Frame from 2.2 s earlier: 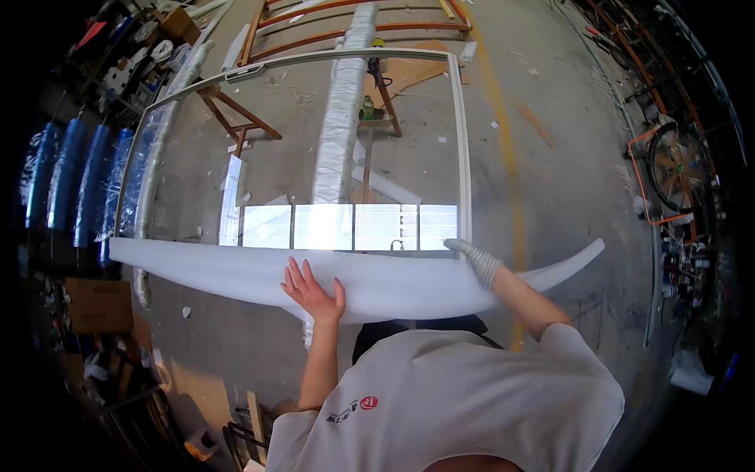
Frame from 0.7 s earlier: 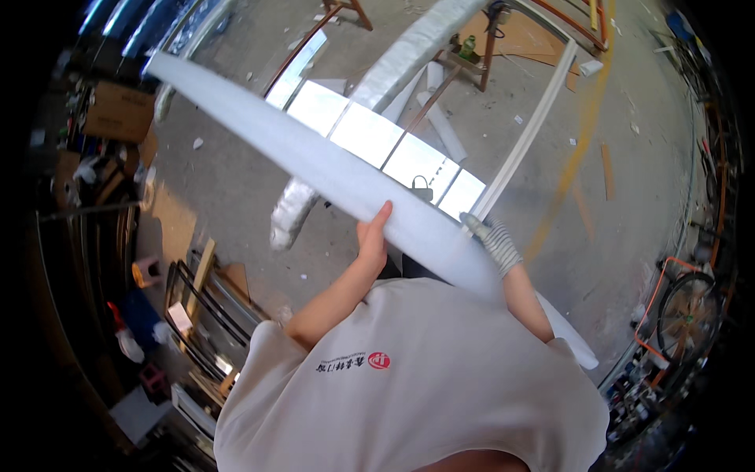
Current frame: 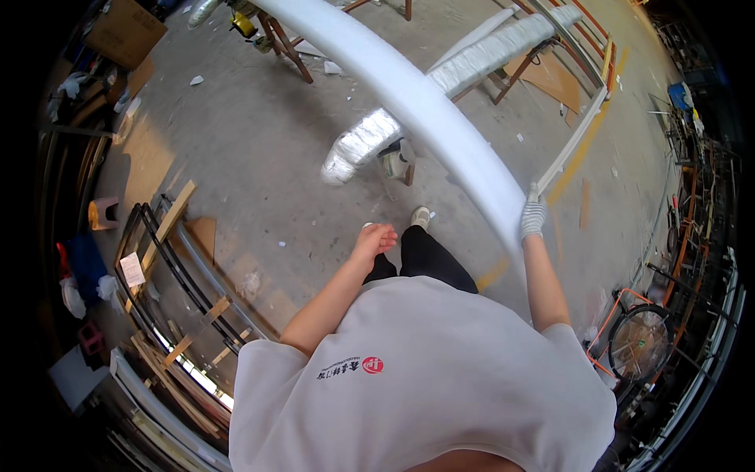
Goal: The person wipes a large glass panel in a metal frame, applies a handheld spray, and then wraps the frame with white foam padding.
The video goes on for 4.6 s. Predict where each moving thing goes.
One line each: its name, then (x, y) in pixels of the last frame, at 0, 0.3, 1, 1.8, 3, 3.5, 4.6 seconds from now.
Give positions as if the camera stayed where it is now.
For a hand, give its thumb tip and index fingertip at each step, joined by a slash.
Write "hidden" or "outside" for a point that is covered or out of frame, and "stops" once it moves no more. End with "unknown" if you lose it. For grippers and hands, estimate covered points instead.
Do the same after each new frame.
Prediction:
long white foam edge sleeve: (454, 139) (457, 152) (449, 164) (458, 170) (483, 210) (479, 202) (463, 202)
flat metal knife blade: hidden hidden hidden (417, 223) (496, 220) (512, 203) hidden
left hand: (389, 224)/(391, 228) (404, 214)/(405, 215) (388, 164)/(387, 160) (407, 234)/(413, 222) (525, 266)/(530, 262) (548, 256)/(537, 259) (535, 257)/(535, 258)
right hand: (532, 182)/(526, 193) (527, 182)/(521, 189) (530, 199)/(522, 198) (542, 205)/(545, 193) (512, 219)/(505, 217) (523, 211)/(517, 205) (494, 224)/(487, 220)

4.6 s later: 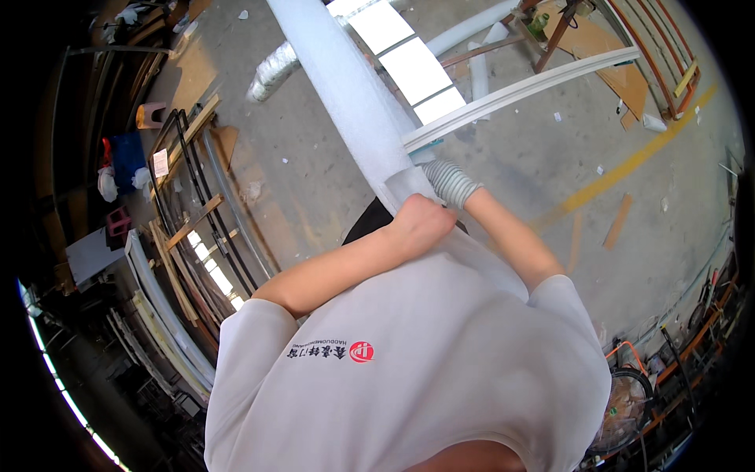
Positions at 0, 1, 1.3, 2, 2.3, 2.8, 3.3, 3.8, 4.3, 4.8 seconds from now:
long white foam edge sleeve: (372, 136) (380, 129) (388, 136) (376, 140) (382, 138) (361, 147) (355, 140) (361, 151) (344, 164) (349, 112)
flat metal knife blade: hidden (471, 78) (460, 40) stops
left hand: (439, 227)/(436, 228) (381, 169)/(354, 143) (370, 165)/(404, 162) (385, 155)/(412, 160) (386, 148)/(412, 153) (366, 162)/(368, 161) (329, 168)/(346, 167) (336, 194)/(353, 165) (334, 178)/(333, 190) (355, 102)/(325, 133)
right hand: (426, 176)/(423, 171) (489, 95)/(492, 85) (445, 168)/(446, 147) (425, 200)/(423, 183) (456, 160)/(452, 154) (496, 160)/(495, 145) (588, 99)/(591, 91) (555, 64)/(556, 61) (536, 47)/(543, 52) (630, 73)/(630, 66)

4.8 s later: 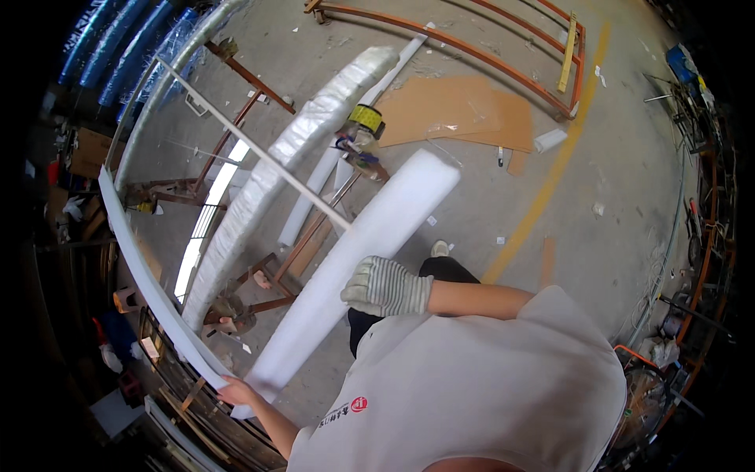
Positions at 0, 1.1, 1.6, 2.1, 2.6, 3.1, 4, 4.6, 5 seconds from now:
long white foam edge sleeve: (336, 153) (336, 153) (336, 153) (360, 127) (344, 122) (307, 57) outside (282, 18) (275, 82)
left hand: (224, 373)/(223, 388) (337, 90)/(306, 85) (356, 79)/(338, 94) (362, 66)/(342, 97) (366, 69)/(347, 94) (357, 78)/(337, 85) (285, 45)/(286, 86) (211, 150)/(205, 169) (428, 151)/(423, 170)
right hand: (353, 304)/(349, 297) (434, 76)/(434, 77) (391, 80)/(391, 77) (380, 109)/(369, 102) (363, 92)/(358, 93) (330, 23)/(321, 23) outside outside outside

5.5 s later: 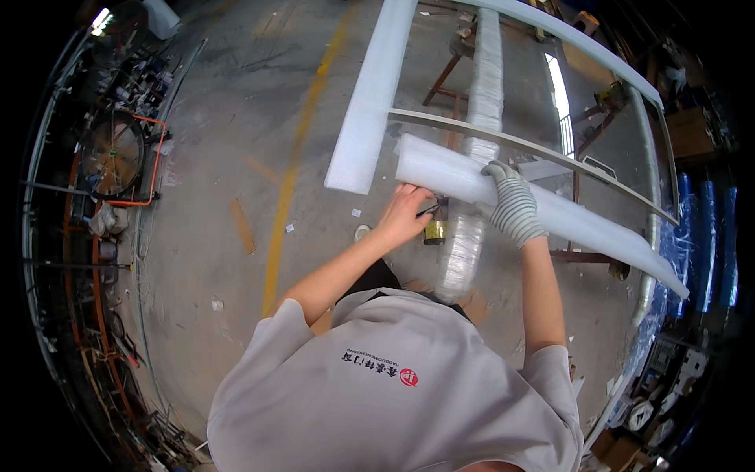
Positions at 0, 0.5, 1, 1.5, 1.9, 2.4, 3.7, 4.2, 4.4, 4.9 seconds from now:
long white foam edge sleeve: (549, 212) (537, 198) (493, 159) (483, 155) (472, 139) (465, 142) (472, 106) (479, 106) (474, 106) (452, 119)
left hand: (427, 215)/(429, 197) (363, 167)/(360, 163) (364, 166)/(364, 117) (368, 142)/(376, 145) (371, 147)/(374, 146) (374, 129)/(376, 129) (404, 74)/(406, 78) (366, 193)/(364, 188) (379, 137)/(379, 133) (345, 128)/(364, 150)
right hand: (479, 207)/(485, 173) (462, 199)/(472, 158) (413, 177)/(412, 136) (395, 176)/(407, 159) (393, 160)/(404, 150) (401, 174)/(403, 163) (392, 130)/(409, 126) (392, 144)/(412, 135) (391, 137)/(410, 130) (375, 142)/(398, 140)

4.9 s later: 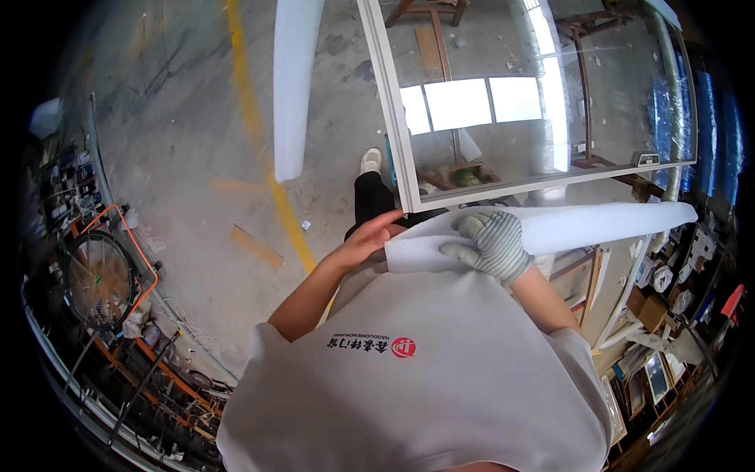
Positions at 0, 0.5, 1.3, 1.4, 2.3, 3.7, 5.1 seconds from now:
long white foam edge sleeve: (297, 41) (297, 41) (297, 41) (297, 41) (297, 41) outside (330, 24)
long white foam edge sleeve: (549, 230) (554, 222) (573, 216) (576, 214) (593, 185) (563, 181) (584, 172)
left hand: (383, 226)/(407, 218) (396, 184)/(408, 188) (397, 165)/(388, 154) (389, 162)/(383, 152) (371, 158)/(374, 157) (311, 42)/(272, 36) (328, 135)/(342, 126)
right hand: (446, 255)/(466, 229) (452, 238)/(468, 215) (571, 242)/(563, 236) (577, 225)/(571, 213) (588, 182)/(583, 164) (567, 210)/(568, 202) (496, 228)/(505, 220)

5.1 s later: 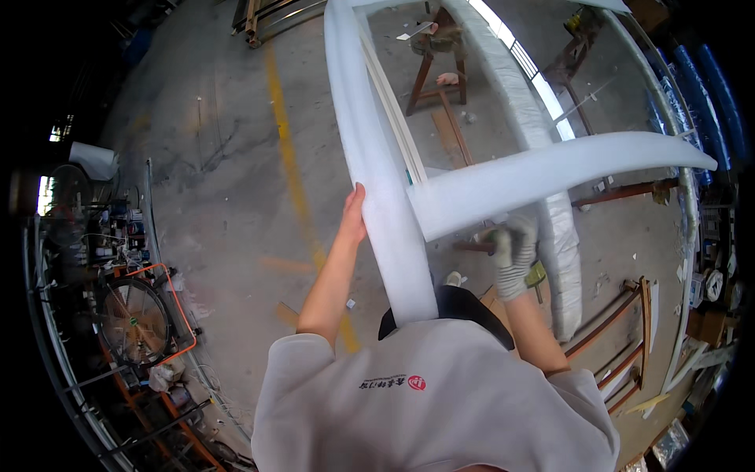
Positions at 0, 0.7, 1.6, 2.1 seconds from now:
long white foam edge sleeve: (354, 94) (380, 114) (384, 93) (406, 91)
left hand: (361, 181)/(373, 179) (358, 203)/(389, 202) (419, 194)/(441, 194) (447, 233)/(427, 211)
right hand: (509, 232)/(515, 223) (384, 285)/(398, 240) (454, 248)/(471, 220) (463, 238)/(479, 223)

